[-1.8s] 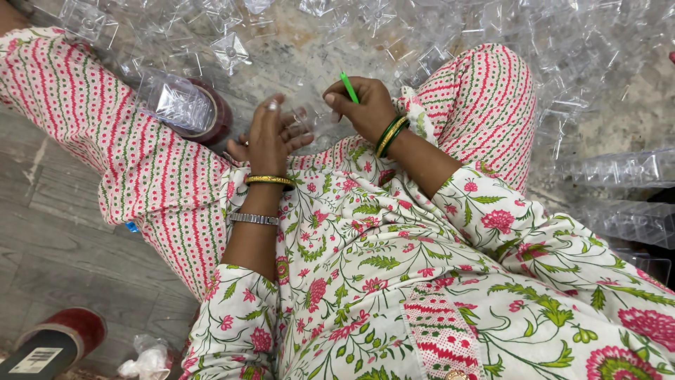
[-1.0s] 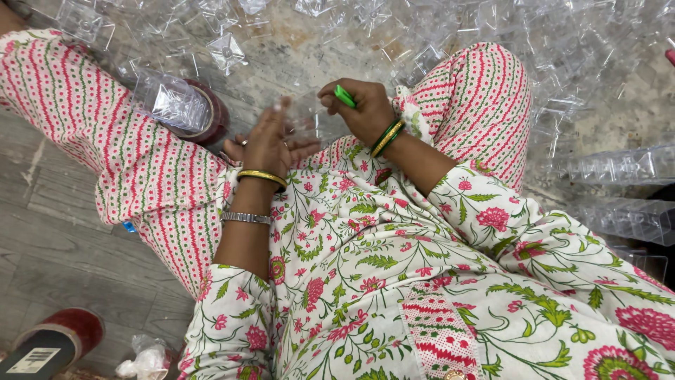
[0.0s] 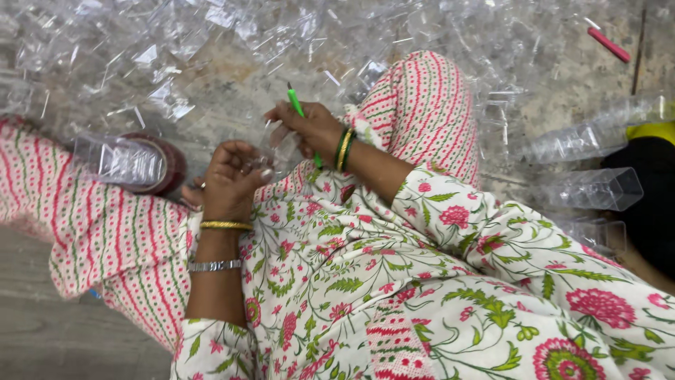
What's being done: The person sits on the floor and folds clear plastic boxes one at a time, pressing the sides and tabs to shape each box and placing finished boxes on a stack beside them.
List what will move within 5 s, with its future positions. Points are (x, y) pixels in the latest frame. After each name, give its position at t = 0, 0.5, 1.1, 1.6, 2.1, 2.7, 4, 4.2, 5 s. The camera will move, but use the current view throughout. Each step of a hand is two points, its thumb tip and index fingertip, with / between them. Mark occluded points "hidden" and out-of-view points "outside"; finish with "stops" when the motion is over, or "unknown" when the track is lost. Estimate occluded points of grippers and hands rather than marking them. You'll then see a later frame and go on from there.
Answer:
green craft knife: (299, 112) (315, 129) (294, 111) (297, 127) (294, 126) (291, 126) (284, 124) (286, 115) (285, 118)
clear plastic box: (269, 150) (258, 134) (263, 150) (270, 152) (266, 152) (270, 152) (259, 146) (263, 146) (248, 143)
left hand: (267, 173)/(249, 146) (268, 165)/(245, 139) (280, 173)/(256, 150) (261, 164)/(256, 148) (255, 164)/(251, 146) (262, 168)/(261, 155) (244, 159)/(242, 146) (242, 159)/(238, 141) (263, 158)/(238, 125)
right hand: (283, 114)/(273, 124) (286, 92)/(273, 108) (269, 124)/(268, 124) (278, 152)/(265, 127) (274, 151)/(263, 128) (271, 150)/(264, 128) (266, 145)/(262, 124) (266, 131)/(262, 122) (261, 137)/(256, 118)

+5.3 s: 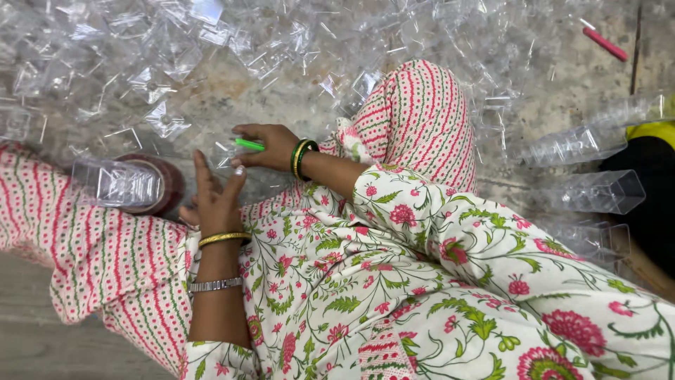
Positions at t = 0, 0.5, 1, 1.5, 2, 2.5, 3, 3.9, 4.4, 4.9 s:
green craft knife: (251, 145) (316, 91) (305, 101) (310, 127) (319, 122) (296, 140) (307, 117) (300, 54) (290, 89) (317, 113)
clear plastic box: (226, 158) (245, 167) (223, 166) (207, 164) (207, 164) (207, 164) (207, 164) hidden hidden hidden
clear plastic box: hidden hidden (298, 115) (283, 168) (266, 169) (259, 161) (269, 154) (206, 156) (204, 152) (198, 157)
clear plastic box: hidden hidden hidden hidden hidden hidden hidden hidden (279, 104) (269, 144)
left hand: (243, 174)/(196, 149) (273, 176)/(227, 153) (252, 172)/(204, 155) (278, 187)/(270, 174) (250, 175)/(249, 168) (237, 167)/(242, 161) (262, 169)/(259, 164) (226, 162)/(180, 148) (225, 159)/(152, 159) (238, 167)/(242, 149)
right hand: (228, 165)/(227, 125) (338, 98)/(330, 90) (311, 101)/(302, 91) (288, 141)/(292, 143) (296, 124)/(290, 133) (279, 172)/(265, 140) (287, 124)/(281, 126) (308, 63)/(298, 33) (293, 109)/(294, 88) (289, 125)/(287, 124)

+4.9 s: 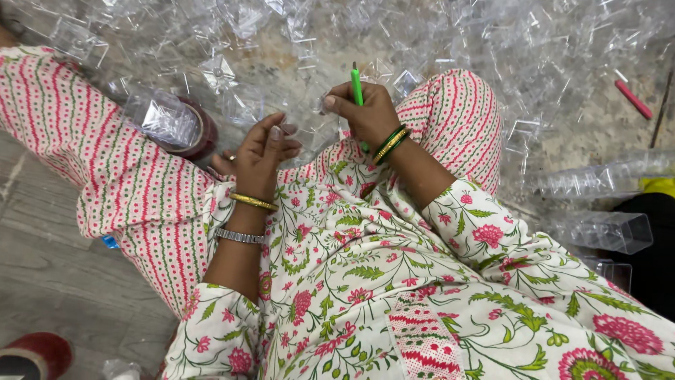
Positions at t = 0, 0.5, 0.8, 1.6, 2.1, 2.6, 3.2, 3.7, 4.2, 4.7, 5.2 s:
green craft knife: (359, 97) (344, 105) (341, 113) (349, 98) (378, 71) (336, 36) (316, 81) (313, 98) (330, 96) (372, 99) (350, 120)
clear plastic box: (308, 116) (294, 129) (289, 138) (187, 111) (147, 110) (134, 119) (150, 113) (151, 119) (145, 115) (133, 102) (133, 102)
clear plastic box: hidden hidden hidden hidden hidden hidden (300, 55) (308, 77) (318, 79) (332, 90) (310, 122)
left hand: (275, 129)/(281, 115) (275, 135)/(288, 120) (298, 158)/(274, 107) (221, 114)/(152, 94) (170, 115)/(98, 100) (169, 121)/(96, 104) (182, 115)/(114, 103) (175, 119)/(118, 105) (181, 129)/(108, 117) (296, 144)/(297, 130) (300, 137)/(282, 104)
right hand: (330, 103)/(328, 102) (319, 120)/(313, 111) (316, 126)/(310, 120) (327, 102)/(322, 98) (353, 77)/(350, 71) (322, 44)/(320, 20) (314, 90)/(312, 64) (317, 99)/(318, 84) (333, 105)/(337, 74) (356, 85)/(349, 73) (322, 120)/(324, 86)

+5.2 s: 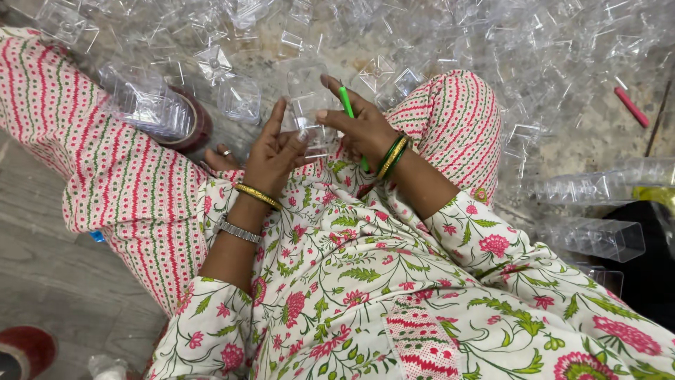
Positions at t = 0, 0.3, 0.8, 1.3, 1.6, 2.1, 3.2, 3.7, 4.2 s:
green craft knife: (351, 118) (370, 109) (355, 118) (349, 124) (345, 122) (336, 124) (341, 125) (337, 126) (334, 121)
clear plastic box: (310, 118) (337, 94) (305, 126) (303, 129) (308, 128) (307, 131) (305, 132) (300, 129) (302, 136)
left hand: (300, 134)/(282, 98) (288, 125)/(298, 111) (289, 131)/(305, 127) (309, 143)/(305, 123) (309, 150)/(302, 125) (305, 151)/(294, 136) (290, 135)/(293, 123) (288, 136)/(290, 121) (290, 136)/(276, 103)
right hand: (324, 117)/(326, 82) (345, 115)/(349, 72) (331, 118)/(321, 89) (318, 129)/(317, 128) (316, 125)/(312, 125) (314, 140)/(312, 133) (315, 133)/(317, 136) (309, 138)/(315, 144) (314, 137)/(313, 138)

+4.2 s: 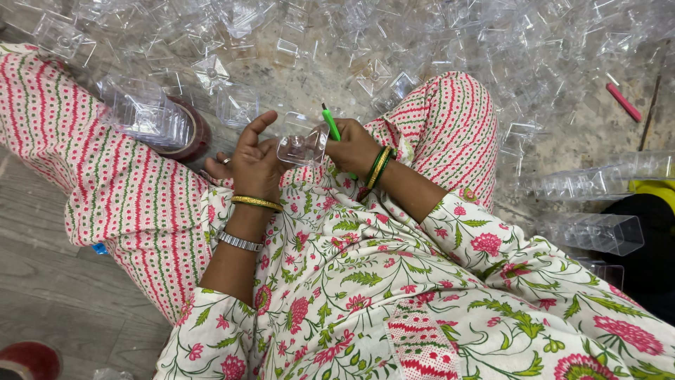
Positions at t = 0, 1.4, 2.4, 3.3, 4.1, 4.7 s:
green craft knife: (332, 127) (329, 150) (334, 156) (355, 128) (357, 124) (253, 110)
clear plastic box: (302, 142) (304, 153) (310, 164) (324, 137) (319, 141) (248, 113)
left hand: (289, 143)/(274, 110) (294, 158)/(293, 148) (294, 170)/(299, 163) (276, 141)/(291, 146) (292, 149)/(303, 157) (261, 140)/(270, 132)
right hand: (313, 143)/(312, 144) (303, 170)/(302, 134) (311, 185)/(298, 139) (322, 152)/(318, 90) (329, 147)/(320, 101) (248, 131)/(251, 78)

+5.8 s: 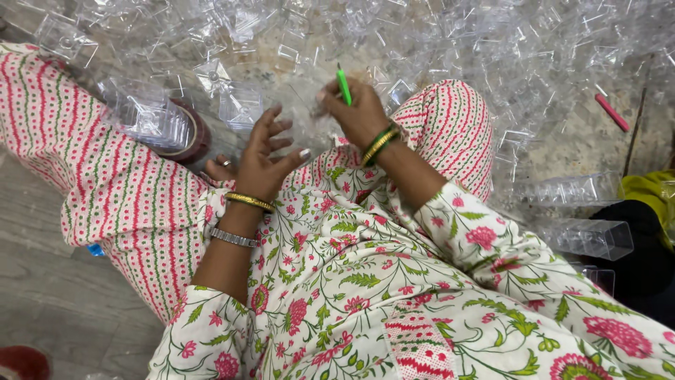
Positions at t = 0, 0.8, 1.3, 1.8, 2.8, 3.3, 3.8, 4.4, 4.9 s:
green craft knife: (345, 89) (350, 104) (318, 79) (295, 51) (338, 95) (353, 119) (351, 96) (272, 104) (292, 80)
clear plastic box: (306, 108) (303, 140) (271, 83) (239, 102) (239, 102) (239, 102) (239, 102) hidden hidden
clear plastic box: hidden hidden hidden hidden (311, 94) (301, 132) (300, 117) (236, 91) (259, 96)
left hand: (303, 157)/(277, 110) (307, 162)/(289, 118) (312, 155)/(282, 126) (303, 140)/(288, 120) (295, 145)/(293, 151) (288, 147)/(277, 144) (277, 123)/(293, 146) (285, 128)/(267, 126) (285, 133)/(241, 106)
right hand: (321, 94)/(322, 97) (318, 110)/(316, 114) (281, 112)/(285, 41) (272, 63)/(269, 22) (330, 112)/(328, 108) (327, 127)/(324, 128) (319, 110)/(317, 102) (264, 99)/(246, 88) (279, 102)/(281, 88)

